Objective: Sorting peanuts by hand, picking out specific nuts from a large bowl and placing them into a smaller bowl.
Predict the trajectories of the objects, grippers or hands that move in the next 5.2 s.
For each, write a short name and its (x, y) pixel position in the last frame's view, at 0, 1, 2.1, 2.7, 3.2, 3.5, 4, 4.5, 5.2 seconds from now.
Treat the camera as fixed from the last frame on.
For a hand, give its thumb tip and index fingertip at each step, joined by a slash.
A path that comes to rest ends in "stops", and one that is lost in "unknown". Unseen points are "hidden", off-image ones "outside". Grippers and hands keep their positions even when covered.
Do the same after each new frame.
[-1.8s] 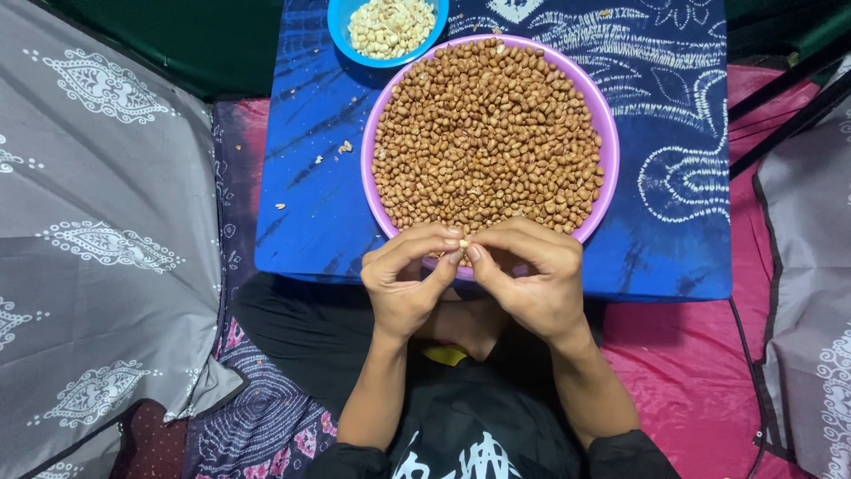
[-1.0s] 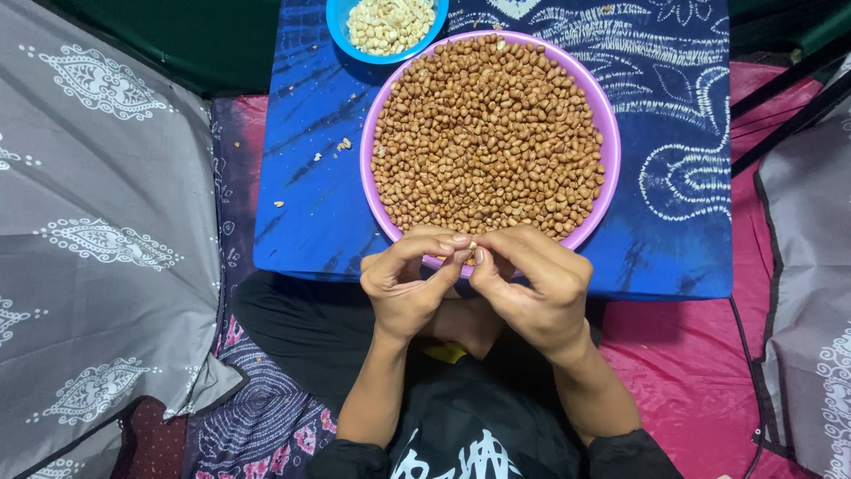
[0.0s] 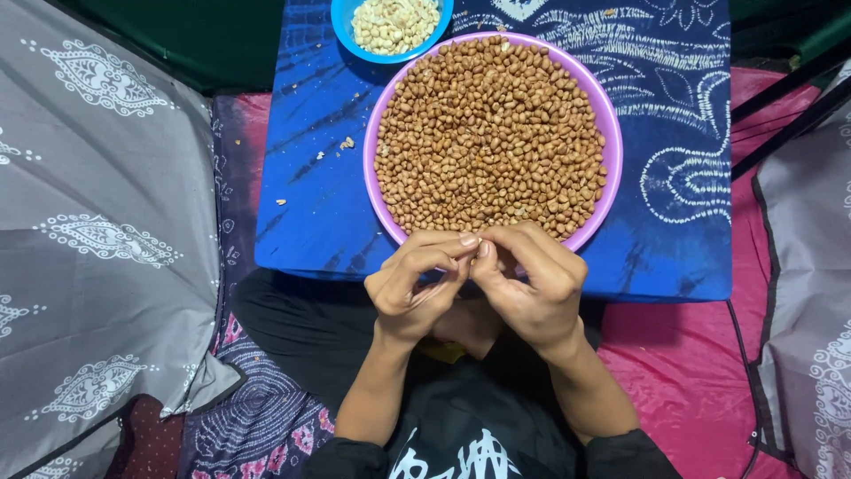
peanut: (476, 243) (409, 165) hidden hidden hidden hidden hidden hidden hidden
left hand: (477, 242)/(458, 266) (409, 174)/(388, 184) (403, 97)/(404, 63) (458, 98)/(418, 96) (441, 123)/(447, 83) (454, 117)/(451, 112) (456, 115)/(452, 84) (415, 129)/(439, 62) (427, 143)/(430, 136)
right hand: (486, 237)/(477, 239) (427, 180)/(425, 143) (440, 61)/(470, 73) (467, 123)/(509, 79) (492, 135)/(485, 88) (484, 118)/(475, 97) (501, 116)/(492, 97) (535, 129)/(483, 99) (516, 133)/(503, 128)

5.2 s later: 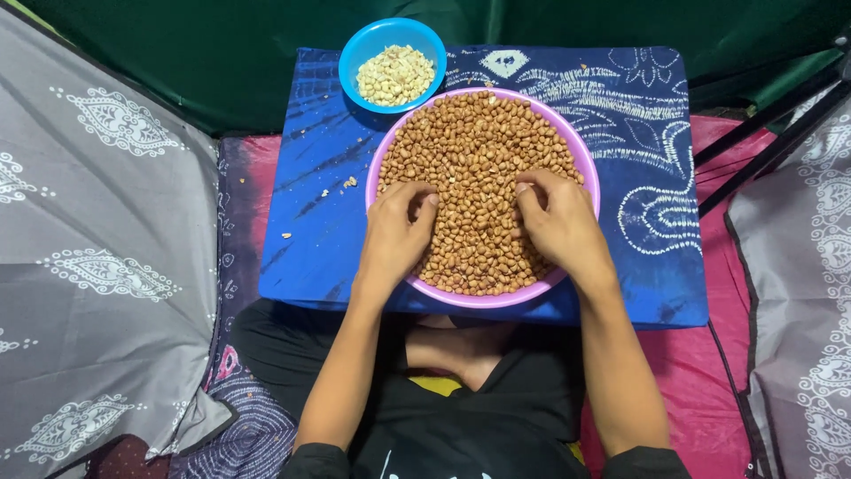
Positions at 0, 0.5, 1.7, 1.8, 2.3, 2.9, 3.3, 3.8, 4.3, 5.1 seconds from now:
peanut: hidden (454, 196) (483, 236) (483, 236) (491, 242) (488, 247) (494, 258) (492, 258) (484, 254) (478, 250)
left hand: (434, 201)/(436, 194) (441, 199)/(453, 191) (477, 247)/(480, 237) (479, 249)/(480, 240) (486, 254)/(486, 246) (481, 258)/(484, 248) (488, 261)/(495, 256) (485, 257)/(492, 252) (478, 260)/(484, 251) (472, 253)/(478, 243)
right hand: (516, 193)/(503, 188) (466, 202)/(463, 191) (490, 246)/(489, 234) (497, 247)/(492, 237) (500, 250)/(496, 243) (496, 257)/(490, 252) (497, 255)/(494, 263) (501, 253)/(493, 258) (489, 258)/(485, 258) (486, 258)/(477, 249)

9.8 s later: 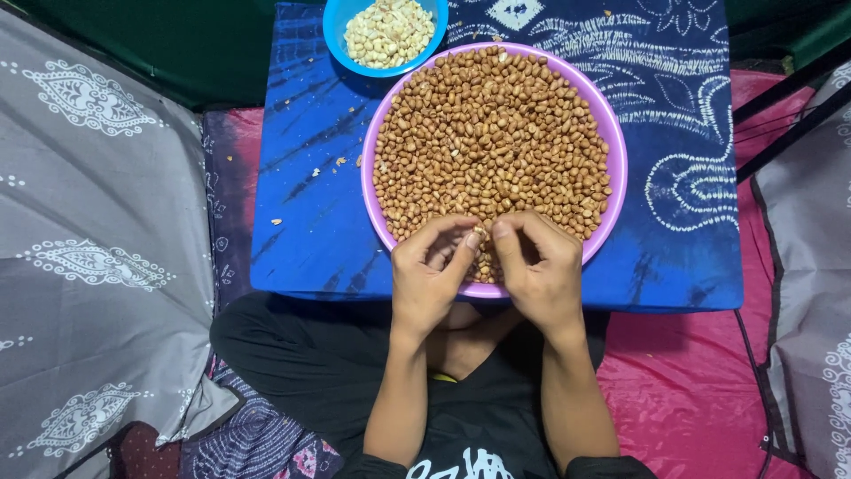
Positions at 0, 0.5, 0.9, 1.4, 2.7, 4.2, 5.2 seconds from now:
left hand: (477, 240)/(478, 221) (480, 236)/(479, 229) (478, 229)/(481, 225) (481, 232)/(482, 226) (483, 234)/(490, 232) (469, 230)/(474, 225) (476, 243)/(457, 216)
right hand: (500, 224)/(489, 236) (490, 231)/(480, 226) (492, 226)/(478, 224) (496, 221)/(483, 224) (499, 226)/(489, 229) (485, 236)/(480, 228) (488, 237)/(483, 236)

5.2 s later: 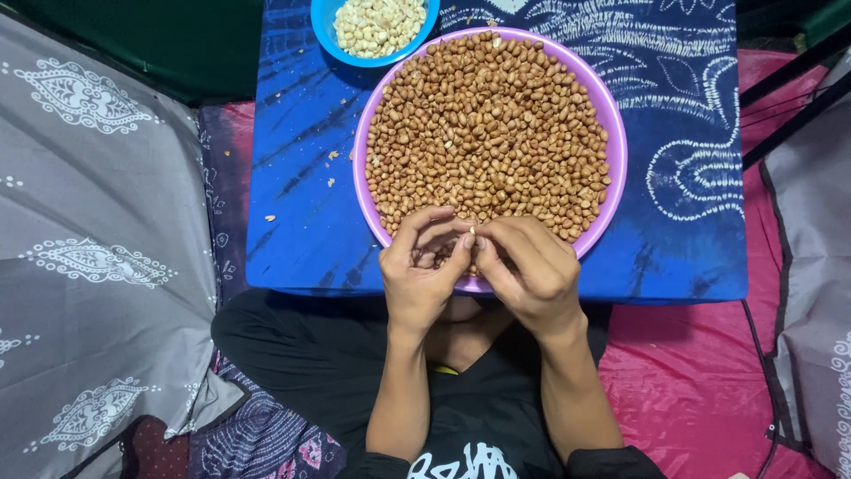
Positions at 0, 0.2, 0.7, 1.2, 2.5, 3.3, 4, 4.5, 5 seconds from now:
left hand: (472, 238)/(452, 210) (474, 239)/(458, 215) (478, 244)/(462, 232) (476, 242)/(460, 220) (471, 239)/(465, 248) (464, 228)/(463, 221) (471, 233)/(472, 228) (471, 238)/(474, 240) (469, 234)/(467, 232)
right hand: (483, 232)/(478, 232) (482, 230)/(481, 229) (489, 226)/(488, 225) (495, 231)/(492, 235) (495, 227)/(491, 231) (488, 222)/(477, 217) (485, 228)/(478, 232) (484, 231)/(480, 236) (501, 227)/(477, 232)

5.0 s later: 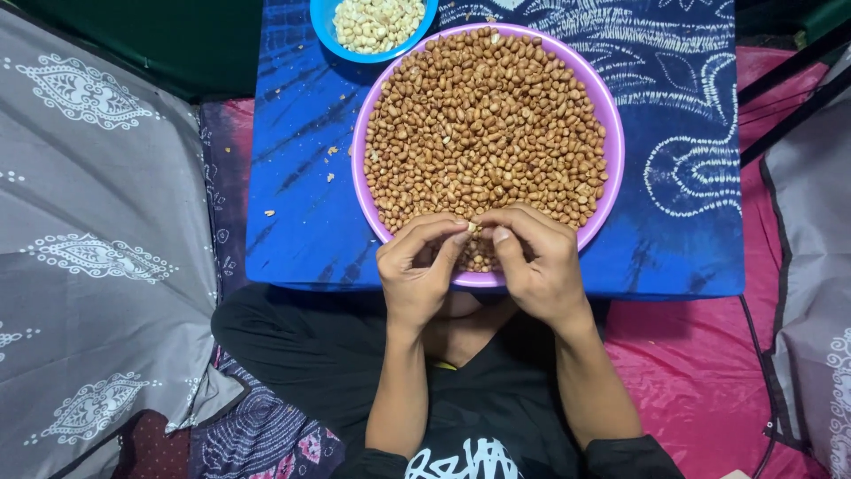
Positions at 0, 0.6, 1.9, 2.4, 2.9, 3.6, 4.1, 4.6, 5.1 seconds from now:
peanut: hidden hidden hidden hidden hidden (479, 199) (473, 213) (466, 213) (463, 216)
left hand: (468, 230)/(466, 227) (470, 231)/(473, 231) (448, 221)/(451, 217) (455, 228)/(460, 225) (455, 229)/(459, 226) (472, 217)/(472, 201) (472, 219)/(466, 207) (462, 217)/(463, 208) (461, 220)/(463, 209)
right hand: (500, 223)/(476, 228) (482, 223)/(475, 226) (506, 270)/(503, 262) (506, 270)/(517, 271) (499, 267)/(514, 267) (489, 200)/(481, 196) (473, 219)/(470, 210) (469, 224)/(472, 212) (467, 221)/(466, 217)

